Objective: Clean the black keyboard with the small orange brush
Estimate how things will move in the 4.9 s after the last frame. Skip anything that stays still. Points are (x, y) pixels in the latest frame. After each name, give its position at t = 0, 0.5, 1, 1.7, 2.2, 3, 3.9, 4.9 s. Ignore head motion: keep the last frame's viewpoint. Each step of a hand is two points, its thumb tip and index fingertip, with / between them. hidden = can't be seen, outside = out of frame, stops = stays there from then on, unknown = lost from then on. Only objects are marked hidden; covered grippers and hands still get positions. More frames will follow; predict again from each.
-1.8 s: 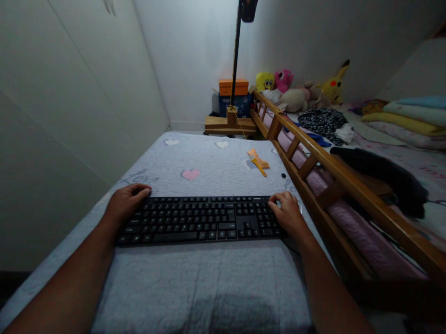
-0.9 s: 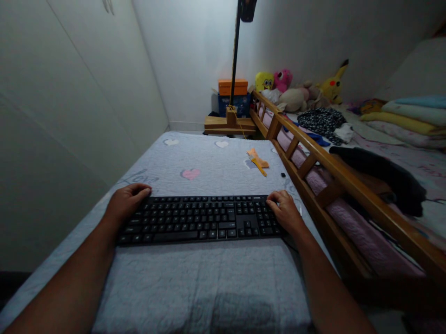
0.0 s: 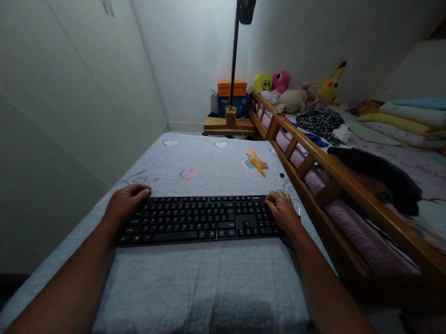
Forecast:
right hand: (267, 200)/(266, 205) (267, 201)/(267, 204) (268, 201)/(265, 200) (274, 198)/(271, 200) (286, 179)/(282, 177) (282, 177)/(278, 176) (272, 205)/(269, 204) (272, 205)/(270, 204)

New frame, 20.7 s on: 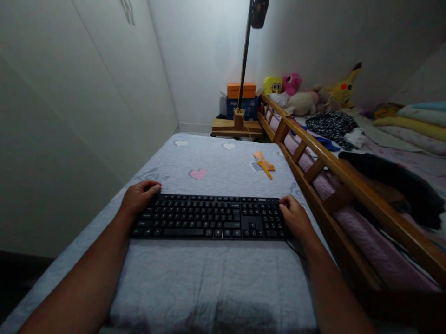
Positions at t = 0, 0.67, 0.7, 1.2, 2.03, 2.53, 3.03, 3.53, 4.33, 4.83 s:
left hand: (162, 188)/(160, 188) (162, 186)/(161, 188) (162, 186)/(161, 187) (162, 185)/(161, 186) (159, 183)/(160, 187) (156, 191)/(150, 198) (154, 194)/(153, 195) (158, 190)/(160, 188) (159, 186)/(163, 184) (159, 185)/(163, 191)
right hand: (281, 205)/(280, 205) (313, 195)/(308, 192) unknown

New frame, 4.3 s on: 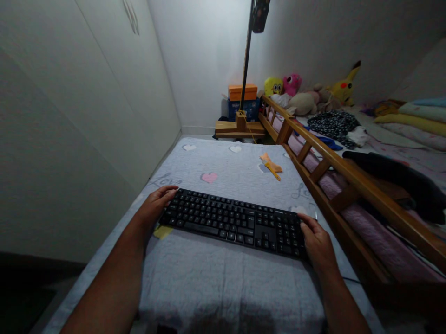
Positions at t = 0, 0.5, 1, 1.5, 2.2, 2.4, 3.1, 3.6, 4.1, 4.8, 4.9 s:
left hand: (178, 191)/(179, 189) (177, 190)/(179, 196) (178, 191)/(173, 206) (178, 189)/(180, 195) (172, 185)/(177, 190) (172, 186)/(176, 190) (166, 189)/(168, 192) (173, 193)/(174, 197) (173, 193)/(174, 198) (169, 189)/(172, 193) (170, 189)/(172, 194)
right hand: (301, 222)/(296, 216) (300, 219)/(295, 211) (308, 217)/(296, 211) (317, 217)/(300, 212) (317, 216)/(299, 212) (316, 216)/(299, 212) (340, 225)/(322, 216) (310, 219)/(298, 215) (310, 220)/(297, 216) (309, 211)/(303, 209) (306, 205)/(302, 203)

